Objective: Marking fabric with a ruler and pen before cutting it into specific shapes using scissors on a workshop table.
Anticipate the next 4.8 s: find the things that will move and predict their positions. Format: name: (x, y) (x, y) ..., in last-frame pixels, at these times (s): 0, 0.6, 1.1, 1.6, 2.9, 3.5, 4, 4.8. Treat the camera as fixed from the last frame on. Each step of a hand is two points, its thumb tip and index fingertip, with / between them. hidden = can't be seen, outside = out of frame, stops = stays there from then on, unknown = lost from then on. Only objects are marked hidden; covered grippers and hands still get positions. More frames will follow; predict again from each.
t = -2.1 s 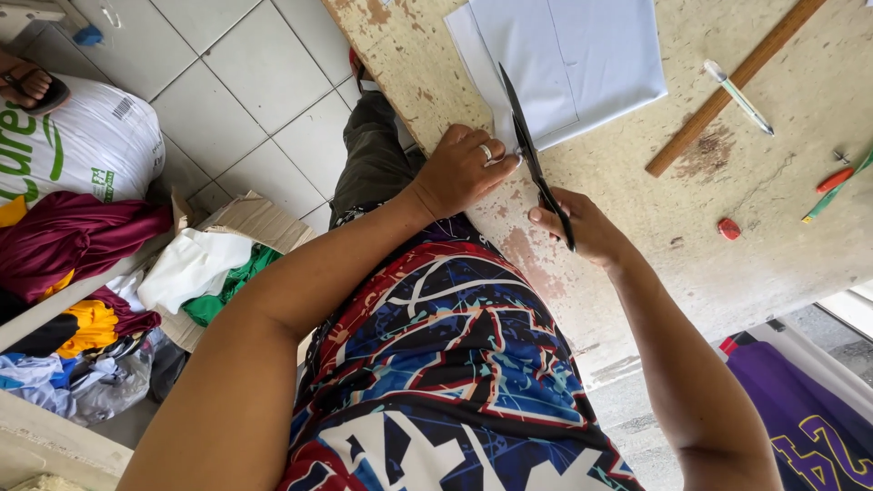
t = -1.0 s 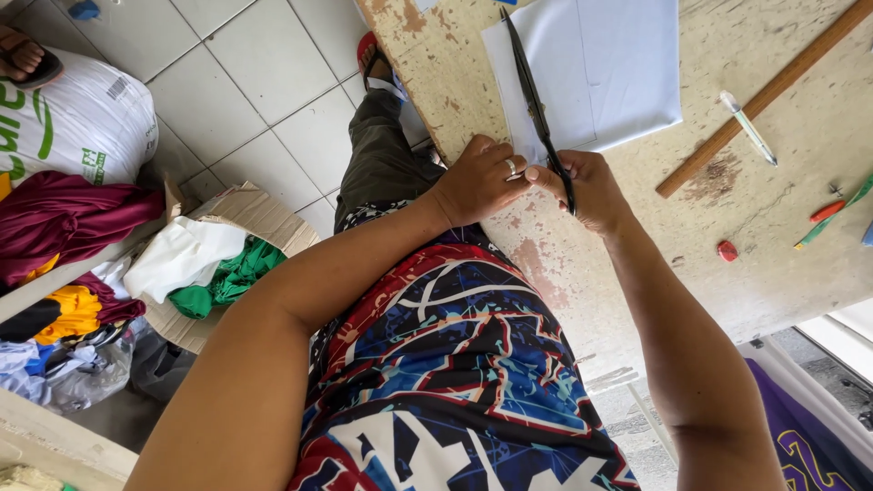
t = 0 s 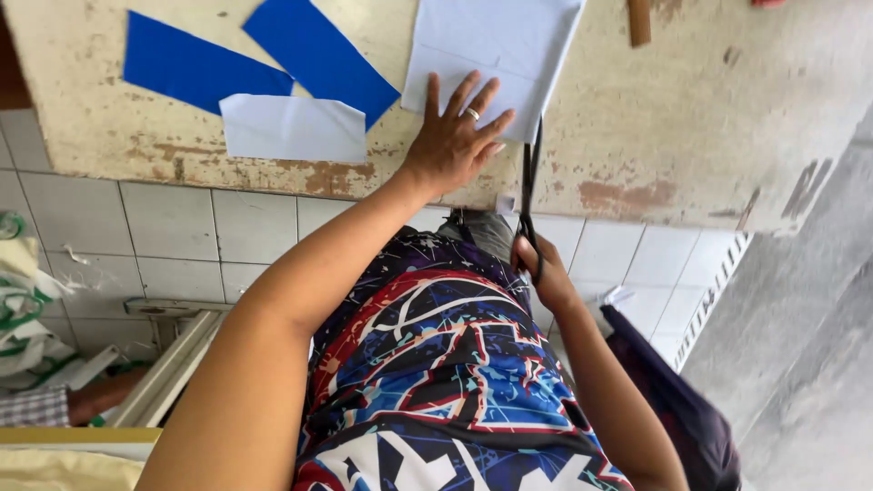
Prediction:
black-handled tailor scissors: (528, 194) (513, 181) (519, 157) (547, 157) (588, 84) (561, 75) (540, 69) (496, 56)
left hand: (500, 144)/(517, 112) (499, 159)/(510, 120) (498, 157)/(508, 118) (506, 160)/(512, 116) (529, 114)/(496, 72) (526, 117)/(493, 74) stops
right hand: (519, 241)/(515, 265) (481, 214)/(491, 248) (488, 193)/(497, 230) (538, 204)/(539, 239) (619, 124)/(639, 112) (596, 123)/(626, 104) (573, 117)/(604, 99) (528, 112)/(574, 73)

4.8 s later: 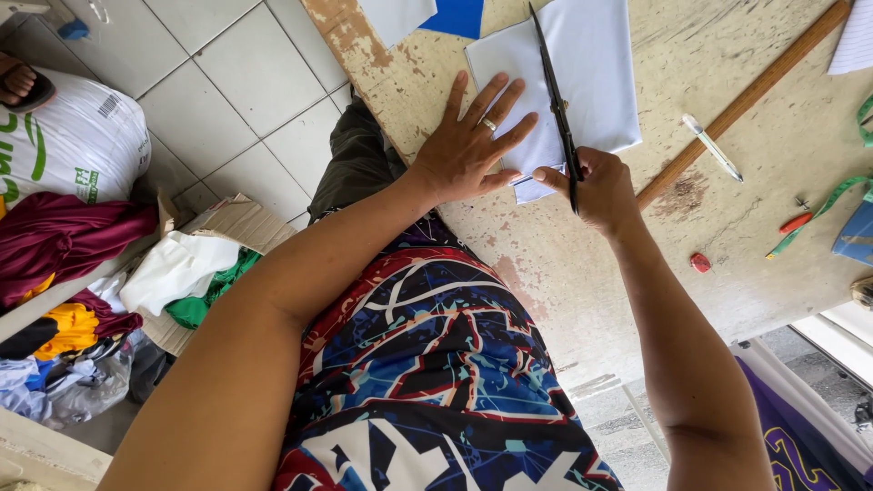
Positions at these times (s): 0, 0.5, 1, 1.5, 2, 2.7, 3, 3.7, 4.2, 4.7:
black-handled tailor scissors: (559, 109) (634, 178) (649, 261) (656, 261) stops
white fabric rectangle with pen outline: hidden (484, 121) (487, 126) (475, 107) (459, 104) (587, 85) (579, 84) (576, 82) (574, 82) (583, 81)
left hand: (518, 173)/(538, 115) (493, 173)/(500, 127) (463, 81)/(452, 76) (440, 59)/(436, 58) (427, 46)/(437, 32) outside outside (565, 1)/outside outside (577, 17)/outside
right hand: (534, 174)/(587, 185) (585, 220)/(596, 236) (596, 289)/(629, 291) (515, 214)/(522, 230) (473, 155)/(475, 166) (603, 145)/(624, 160) (587, 144)/(611, 157) (582, 140)/(609, 154) (580, 140)/(609, 153) (618, 236)/(639, 243)

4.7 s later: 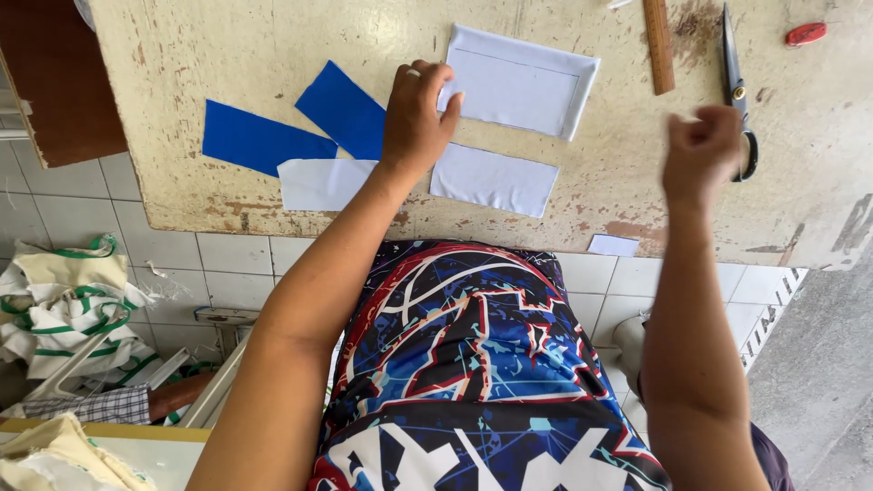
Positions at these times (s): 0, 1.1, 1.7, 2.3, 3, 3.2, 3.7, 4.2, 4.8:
black-handled tailor scissors: (738, 95) (561, 201) (546, 187) (546, 156) (595, 175) (634, 163) (640, 94) (615, 87) (588, 77)
left hand: (459, 96)/(451, 82) (541, 176)/(542, 117) (534, 173)/(536, 114) (530, 174)/(531, 114) (533, 178)/(533, 124) (553, 156)/(538, 103) (561, 125)/(528, 88) (564, 121)/(525, 80) (561, 127)/(519, 80)
right hand: (670, 128)/(692, 117) (545, 240)/(544, 260) (513, 221)/(534, 251) (512, 189)/(529, 223) (594, 214)/(593, 233) (650, 207)/(647, 210) (674, 137)/(698, 122) (646, 130)/(673, 108) (620, 130)/(666, 99)

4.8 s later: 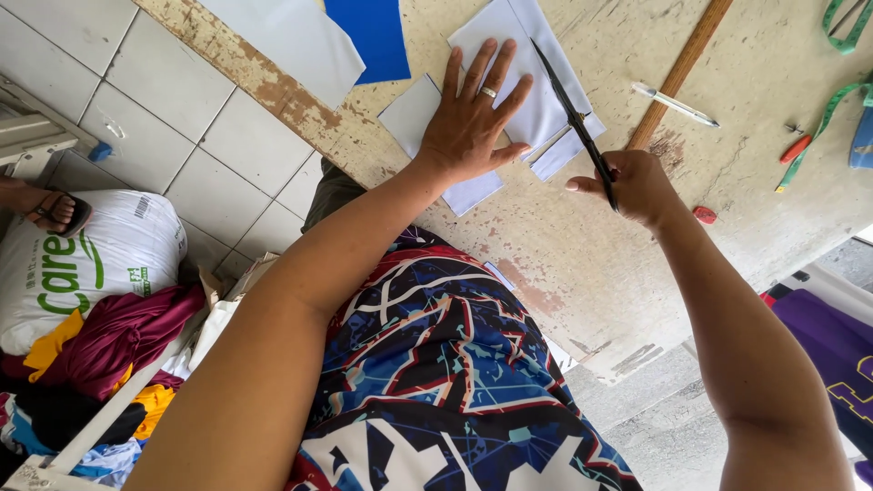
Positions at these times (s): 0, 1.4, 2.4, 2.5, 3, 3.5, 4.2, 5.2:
black-handled tailor scissors: (577, 124) (620, 111) (650, 227) stops
white fabric rectangle with pen outline: (510, 76) (510, 76) (508, 76) (507, 74) (506, 78) (517, 99) (506, 75) (501, 72)
small white fabric scrap: (496, 273) (496, 273) (496, 273) (496, 273) (496, 273) (498, 295) hidden hidden
long white fabric offcut strip: hidden (547, 45) (564, 63) (577, 81) (529, 302) hidden hidden hidden
short white fabric offcut: (562, 151) (562, 151) (556, 163) (563, 165) (522, 328) hidden hidden hidden
left hand: (530, 148)/(532, 75) (534, 140)/(528, 66) (503, 106)/(498, 101) (500, 103)/(498, 99) (496, 88)/(490, 105) unknown
right hand: (568, 187)/(615, 188) (596, 183)/(614, 188) (594, 122)/(593, 124) (596, 145)/(595, 147) (529, 338)/(533, 320) (518, 306)/(511, 308) (518, 316)/(525, 304) (511, 297)/(516, 288)

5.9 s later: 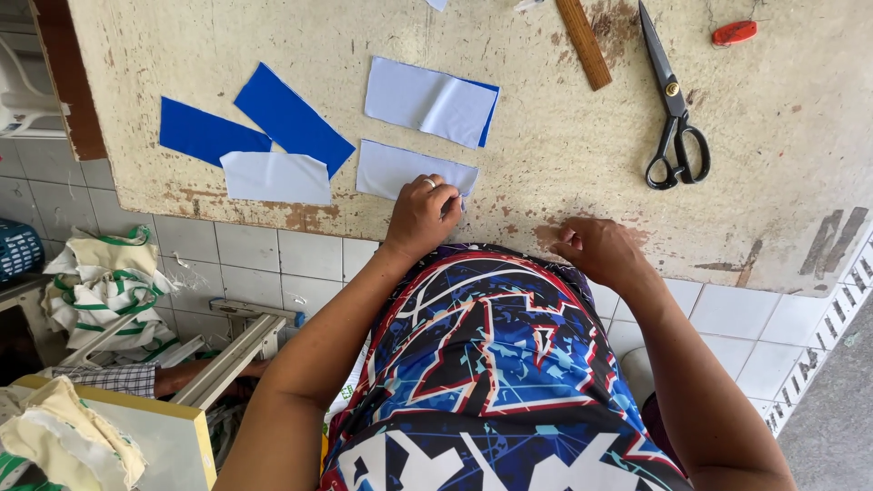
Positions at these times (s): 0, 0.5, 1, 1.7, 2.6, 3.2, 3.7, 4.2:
plain white fabric rectangle: (416, 172) (412, 168) (411, 160) (481, 110) (481, 110) (481, 110) (481, 110) hidden
blue fabric rectangle: (293, 119) (293, 119) (293, 119) (284, 116) (404, 120) stops
blue fabric rectangle: (213, 134) (213, 134) (213, 134) (213, 134) (202, 135) (218, 144) (340, 169) (393, 126)
white fabric piece with clipped corners: (276, 177) (276, 177) (276, 177) (271, 172) (331, 177) (342, 179) (347, 205) hidden
left hand: (456, 201)/(453, 199) (454, 199)/(450, 198) (419, 200)/(406, 189) (288, 201)/(288, 199) (246, 178)/(232, 160) (236, 162)/(238, 167) (332, 205)/(332, 194) (390, 210)/(386, 167)
right hand: (553, 250)/(562, 245) (475, 198)/(481, 180) (421, 143)/(417, 129) (328, 149)/(329, 145) (340, 175)/(352, 174) (349, 184)/(362, 182) (369, 161)/(385, 168) (415, 11)/outside

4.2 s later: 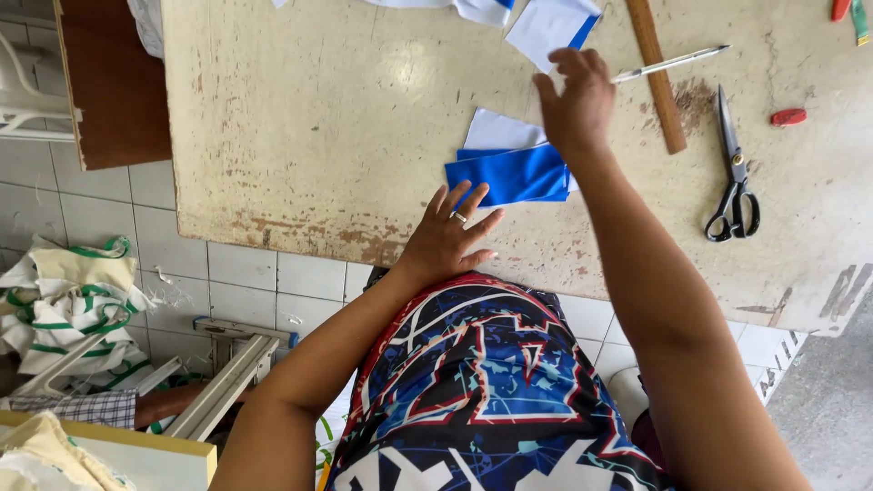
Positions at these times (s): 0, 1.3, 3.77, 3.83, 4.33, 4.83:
large blue fabric panel with white border: (471, 8) outside (573, 69) (559, 72) (567, 80) outside
left hand: (493, 254)/(500, 215) outside (224, 88)/(234, 87) (268, 89)/(276, 73) outside outside
right hand: (543, 78)/(551, 67) (413, 51)/(421, 24) (815, 240)/(819, 212) (768, 250)/(767, 231) (765, 262)/(764, 254) (811, 224)/(829, 220)

